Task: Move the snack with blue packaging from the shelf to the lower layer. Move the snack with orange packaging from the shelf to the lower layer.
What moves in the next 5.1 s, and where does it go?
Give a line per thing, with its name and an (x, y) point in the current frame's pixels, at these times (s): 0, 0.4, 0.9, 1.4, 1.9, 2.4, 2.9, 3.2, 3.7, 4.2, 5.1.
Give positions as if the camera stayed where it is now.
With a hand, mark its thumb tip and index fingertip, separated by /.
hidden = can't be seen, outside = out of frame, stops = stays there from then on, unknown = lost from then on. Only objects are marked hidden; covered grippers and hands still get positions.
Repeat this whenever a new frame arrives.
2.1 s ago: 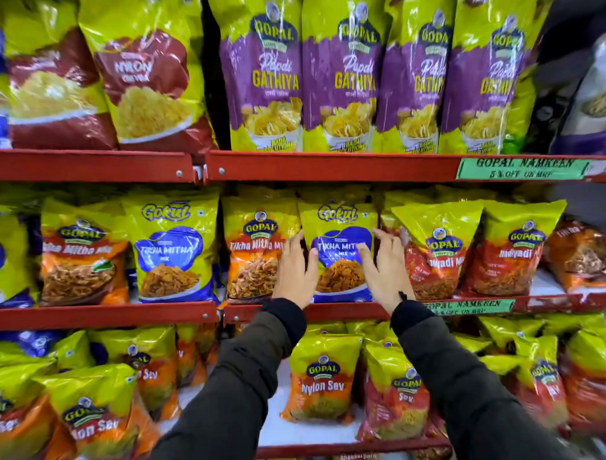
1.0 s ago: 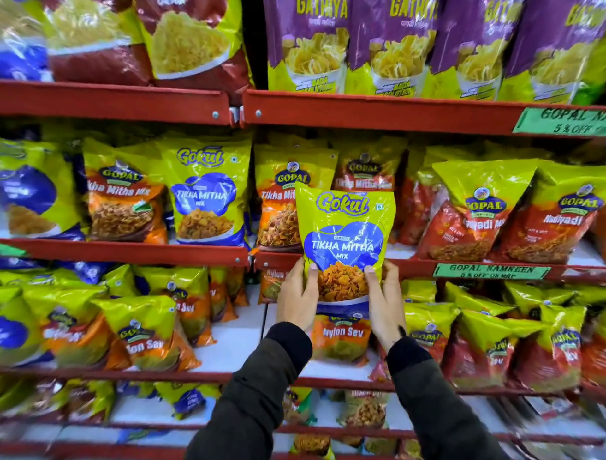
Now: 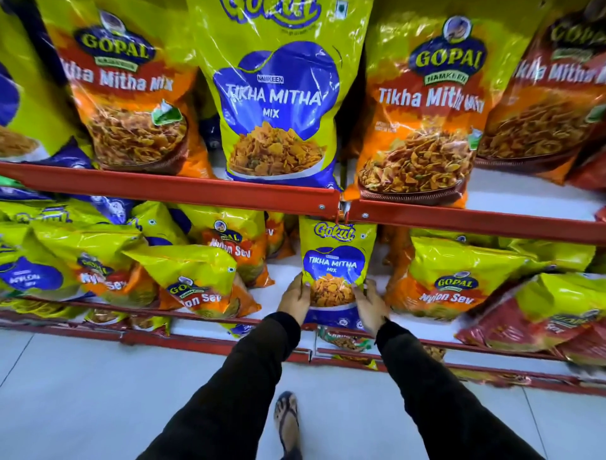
orange and yellow Gopal Tikha Mitha packet: (128, 90) (128, 90) (128, 90) (128, 90) (115, 93) (102, 110) (409, 260) (485, 295) (542, 281) outside (549, 121)
left hand: (307, 282)/(310, 274) (312, 293)/(308, 280) (237, 162)/(232, 122) (56, 44)/(22, 20) (34, 51)/(48, 87) outside (318, 190)/(312, 232) (437, 249)/(429, 277) (549, 229)/(544, 255) outside (507, 177)/(508, 157)
right hand: (353, 285)/(359, 280) (358, 295)/(365, 275) (310, 166)/(317, 121) (159, 64)/(183, 114) (148, 63)/(176, 80) (164, 43)/(174, 59) outside/(557, 233) outside outside outside outside

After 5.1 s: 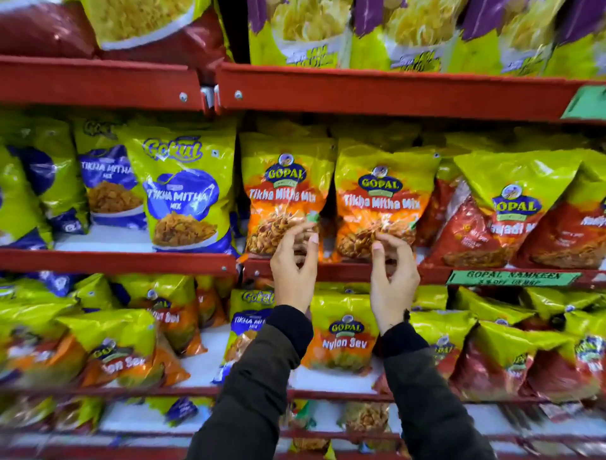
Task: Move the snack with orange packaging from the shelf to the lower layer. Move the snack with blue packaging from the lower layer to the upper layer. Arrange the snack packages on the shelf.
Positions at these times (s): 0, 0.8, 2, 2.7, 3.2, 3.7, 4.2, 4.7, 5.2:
blue and yellow Gokul Tikha Mitha packet: (248, 327) (253, 325) (57, 257) (78, 195) (76, 192) (98, 191) (85, 191) stops
left hand: (313, 235)/(313, 224) (239, 316)/(237, 324) (25, 241)/(32, 239) (37, 181)/(52, 183) (16, 145)/(21, 157) (26, 148)/(18, 141) (128, 140)/(130, 167) (125, 145)/(129, 157) (140, 137)/(135, 142)
right hand: (380, 244)/(377, 237) (275, 324)/(281, 329) (109, 246)/(121, 234) (105, 190)/(130, 183) (114, 144)/(123, 159) (102, 140)/(107, 153) (233, 146)/(245, 150) (225, 144)/(225, 152) (270, 144)/(271, 150)

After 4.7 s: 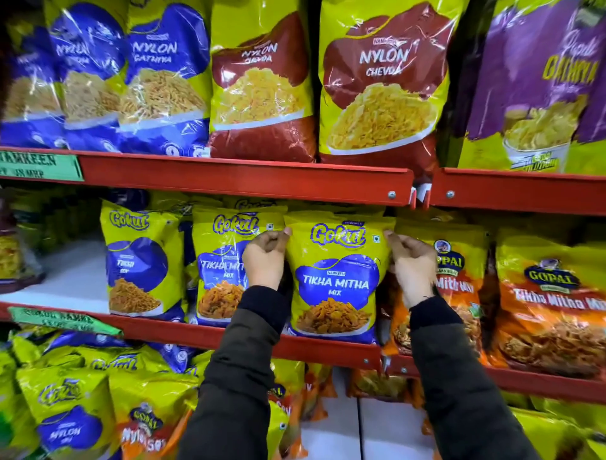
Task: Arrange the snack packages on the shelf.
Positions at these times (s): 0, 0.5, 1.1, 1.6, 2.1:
orange and yellow Gopal Tikha Mitha packet: (552, 300) (552, 300) (536, 299) (519, 298) (529, 300)
blue and yellow Gokul Tikha Mitha packet: (336, 279) (369, 284) stops
left hand: (288, 229)/(287, 239) (314, 224)/(306, 228) (508, 267)/(503, 272) (505, 266)/(512, 292) (507, 278)/(508, 277)
right hand: (386, 232)/(381, 238) (436, 234)/(437, 240) outside/(595, 274) outside/(599, 289) outside

